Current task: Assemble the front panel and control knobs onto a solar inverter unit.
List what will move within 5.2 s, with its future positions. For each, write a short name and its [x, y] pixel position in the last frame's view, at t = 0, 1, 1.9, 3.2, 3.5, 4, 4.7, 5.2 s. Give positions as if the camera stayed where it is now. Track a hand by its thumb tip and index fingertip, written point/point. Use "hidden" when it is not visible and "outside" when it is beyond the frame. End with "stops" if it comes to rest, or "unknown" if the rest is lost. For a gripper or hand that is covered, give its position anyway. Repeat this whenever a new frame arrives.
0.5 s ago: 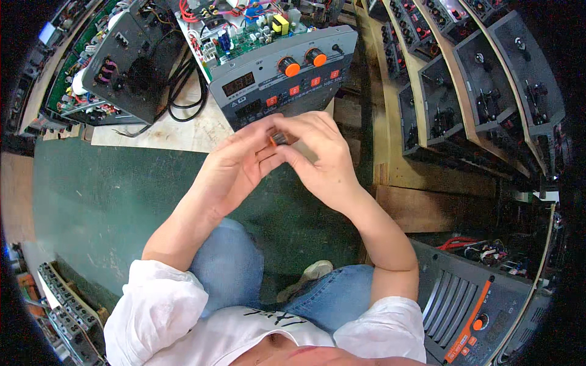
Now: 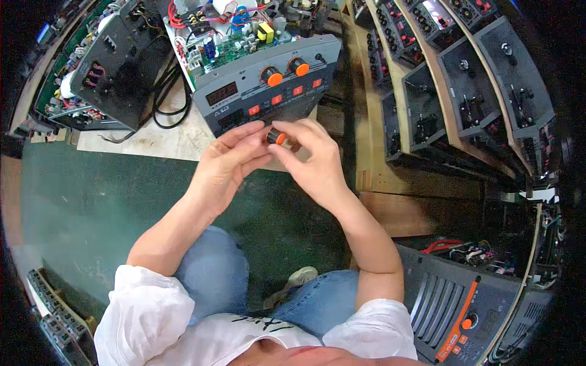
black knob with orange cap: [277, 137] [332, 66] hidden hidden [323, 59] [318, 57] [315, 57] [319, 60]
left hand: [258, 143]/[262, 126] [227, 113]/[201, 77] [217, 112]/[196, 84] [218, 107]/[204, 80] [218, 104]/[205, 78] [216, 106]/[202, 81] [207, 108]/[193, 83] [208, 114]/[194, 93]
right hand: [280, 149]/[279, 126] [337, 77]/[339, 61] [336, 79]/[328, 58] [325, 76]/[325, 59] [328, 76]/[332, 45] [315, 67]/[330, 58] [314, 73]/[336, 70] [318, 72]/[334, 60]

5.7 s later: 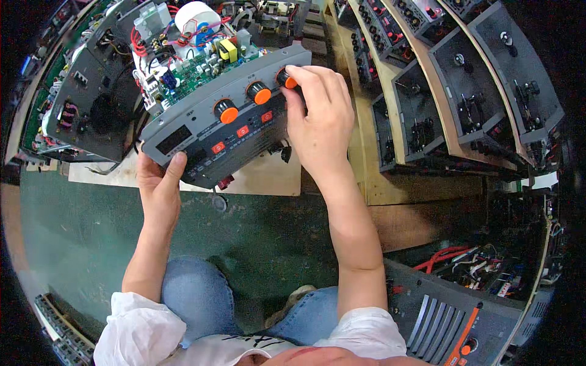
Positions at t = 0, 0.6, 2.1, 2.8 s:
right hand: [290, 91]/[295, 72] [271, 108]/[269, 85] [264, 106]/[278, 94] [266, 107]/[268, 83]

